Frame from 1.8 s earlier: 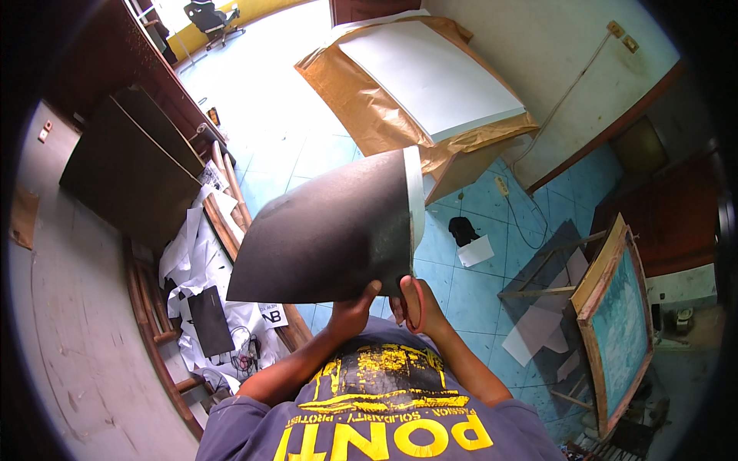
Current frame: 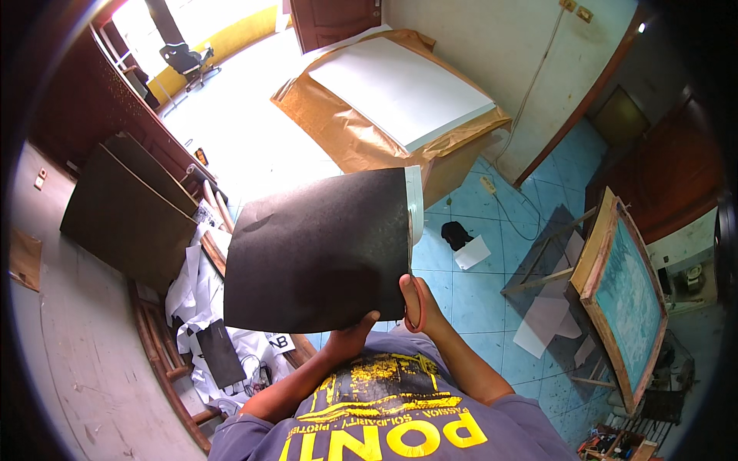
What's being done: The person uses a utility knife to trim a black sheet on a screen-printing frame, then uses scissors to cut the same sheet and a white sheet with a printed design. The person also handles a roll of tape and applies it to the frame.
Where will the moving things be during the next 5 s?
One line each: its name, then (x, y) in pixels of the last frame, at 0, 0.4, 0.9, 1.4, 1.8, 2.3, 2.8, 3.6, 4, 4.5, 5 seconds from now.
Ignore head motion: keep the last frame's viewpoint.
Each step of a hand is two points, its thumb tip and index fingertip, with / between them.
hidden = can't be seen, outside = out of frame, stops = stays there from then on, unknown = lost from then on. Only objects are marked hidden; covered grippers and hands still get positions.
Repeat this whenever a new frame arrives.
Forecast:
black sheet: (319, 254) (327, 250) (326, 247) (334, 248) (332, 247) (334, 248) (286, 280) (261, 413) (276, 417) (260, 401) (223, 363)
red-handled scissors: (412, 280) (423, 268) (421, 268) (429, 259) (435, 249) (442, 240) (313, 235) (220, 379) (223, 377) (229, 323) (186, 340)
left hand: (375, 315)/(373, 304) (380, 313)/(378, 301) (379, 314)/(377, 300) (380, 316)/(380, 305) (379, 318)/(379, 304) (378, 321)/(378, 306) (323, 327)/(318, 316) (271, 408)/(264, 404) (267, 410)/(265, 408) (261, 383)/(270, 383) (328, 352)/(338, 354)
right hand: (404, 275)/(400, 300) (417, 264)/(408, 291) (416, 262)/(400, 289) (425, 256)/(402, 280) (434, 245)/(406, 270) (444, 233)/(415, 252) (303, 232)/(308, 264) (211, 389)/(239, 383) (218, 384)/(241, 376) (233, 332)/(238, 329) (187, 350)/(187, 347)

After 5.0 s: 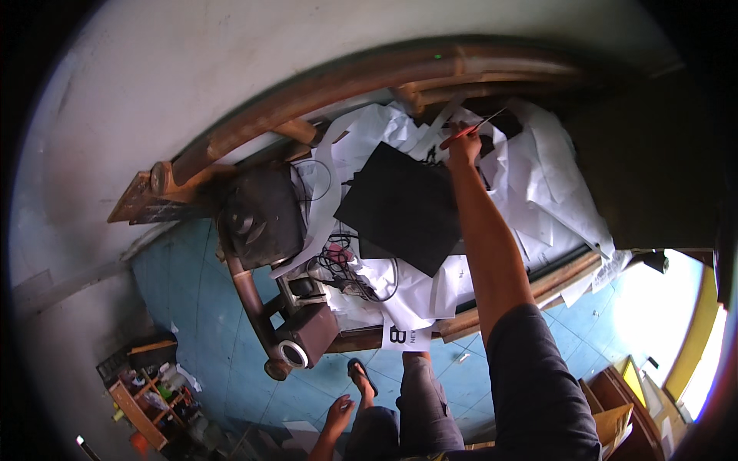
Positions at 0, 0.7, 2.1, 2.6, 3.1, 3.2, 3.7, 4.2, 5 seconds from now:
red-handled scissors: (473, 128) (498, 198) (166, 448) outside outside outside outside outside outside
narrow black strip with white backing: (447, 113) (444, 186) (199, 455) outside outside outside outside outside (218, 458)
left hand: (353, 403)/(349, 397) (331, 411)/(328, 401) outside outside outside outside outside outside outside
right hand: (451, 120)/(457, 121) (453, 184)/(458, 188) (176, 455)/(177, 453) outside outside outside outside outside outside/(201, 460)

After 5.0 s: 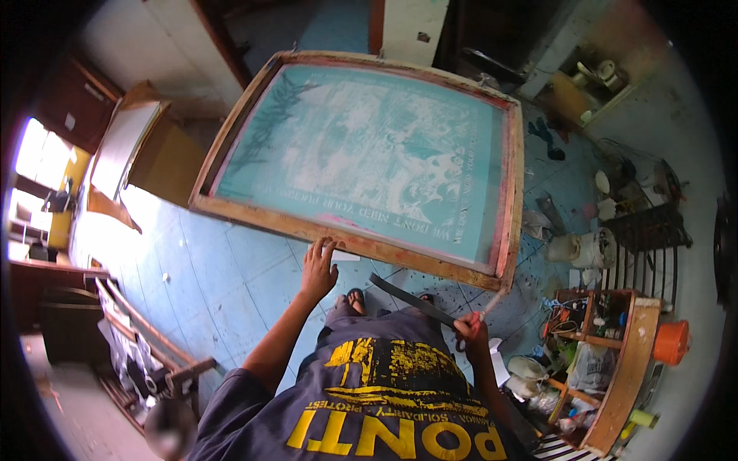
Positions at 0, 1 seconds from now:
narrow black strip with white backing: (415, 302) (454, 352)
wooden screen-printing frame: (371, 156) (390, 117)
left hand: (335, 267)/(333, 242) (307, 172)/(335, 126)
right hand: (457, 324)/(459, 326) (468, 386)/(468, 392)

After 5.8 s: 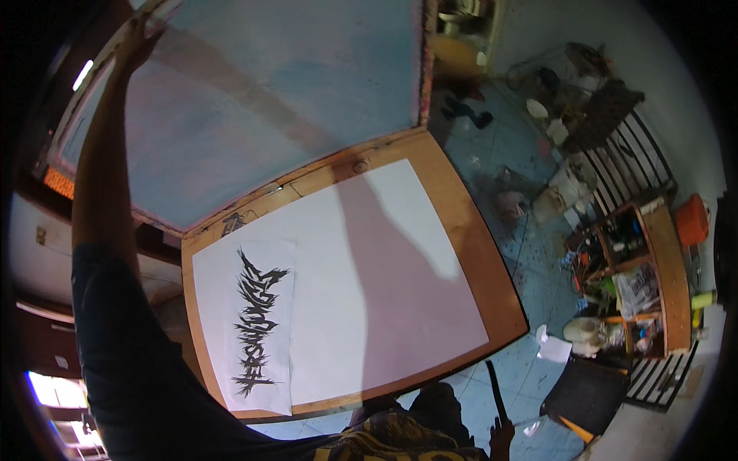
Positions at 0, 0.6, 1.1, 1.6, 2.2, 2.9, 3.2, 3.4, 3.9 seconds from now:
red-handled scissors: hidden (489, 403) (491, 407) (497, 387) hidden hidden hidden hidden hidden
narrow black strip with white backing: (497, 394) (460, 390) (462, 391) (476, 374) hidden hidden hidden hidden hidden
wooden screen-printing frame: (248, 98) (254, 100) (260, 102) (289, 182) stops
wooden printing table: (346, 282) (346, 282) (346, 282) (346, 282) (344, 277) (347, 276) (344, 278) (341, 280) (330, 281)
right hand: (499, 423)/(500, 418) (469, 404)/(469, 409) (470, 410)/(469, 409) (487, 380)/(481, 382) (491, 343)/(493, 338) (490, 325)/(492, 319) (492, 328)/(494, 321) (492, 327)/(494, 320) (495, 321)/(496, 313)

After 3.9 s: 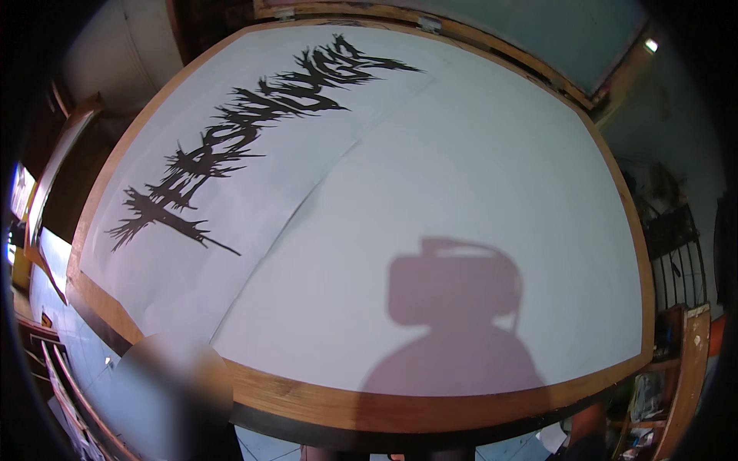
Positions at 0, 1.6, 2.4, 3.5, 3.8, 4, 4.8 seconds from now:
wooden screen-printing frame: (530, 29) (530, 29) (530, 29) (530, 29) (530, 29) (530, 29) outside
wooden printing table: (386, 202) (381, 71) (364, 149) (424, 183) stops
left hand: (208, 321)/(194, 316) (177, 241)/(172, 240) (170, 253)/(165, 252) (250, 459)/(239, 447) outside (152, 449)/(110, 345) unknown
right hand: (562, 365)/(566, 355) (574, 313)/(571, 300) (555, 321)/(557, 309) (526, 384)/(530, 374) outside outside outside

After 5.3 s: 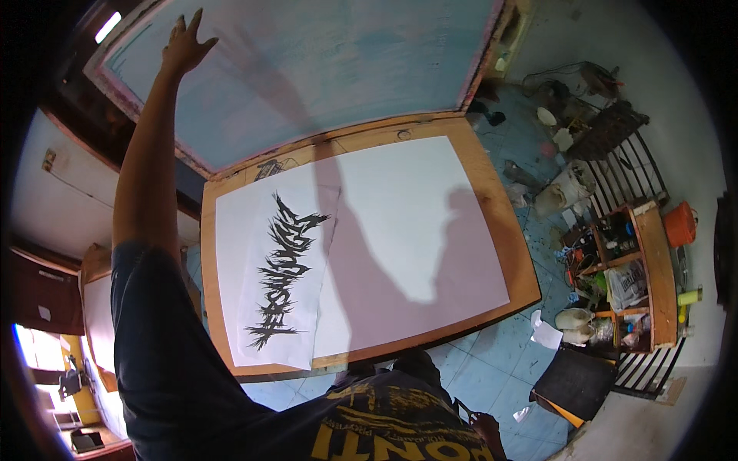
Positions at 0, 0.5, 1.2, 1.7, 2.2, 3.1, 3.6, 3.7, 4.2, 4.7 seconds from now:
red-handled scissors: (472, 415) (484, 407) (505, 392) (536, 382) (456, 376) (415, 384) (415, 389) (421, 389) (434, 401) (434, 402)
narrow black strip with white backing: hidden hidden (499, 417) (458, 401) (383, 414) (344, 410) (360, 410) (365, 406) (373, 400) (388, 397)
wooden screen-printing frame: (306, 63) (309, 75) (313, 83) stops
left hand: (212, 37)/(199, 8) (226, 38)/(211, 7) (326, 238)/(312, 201) (421, 417)/(431, 382) (417, 413)/(410, 410) (363, 409)/(359, 408) (379, 409)/(375, 410) (379, 407)/(375, 409) (390, 392)/(387, 392) (410, 392)/(411, 387)
right hand: (468, 421)/(473, 416) (474, 419)/(479, 418) (505, 406)/(510, 399) (507, 396)/(516, 388) (435, 392)/(439, 385) (391, 399)/(392, 394) (393, 403)/(396, 400) (401, 404)/(406, 401) (421, 413)/(431, 414) (423, 411)/(434, 417)

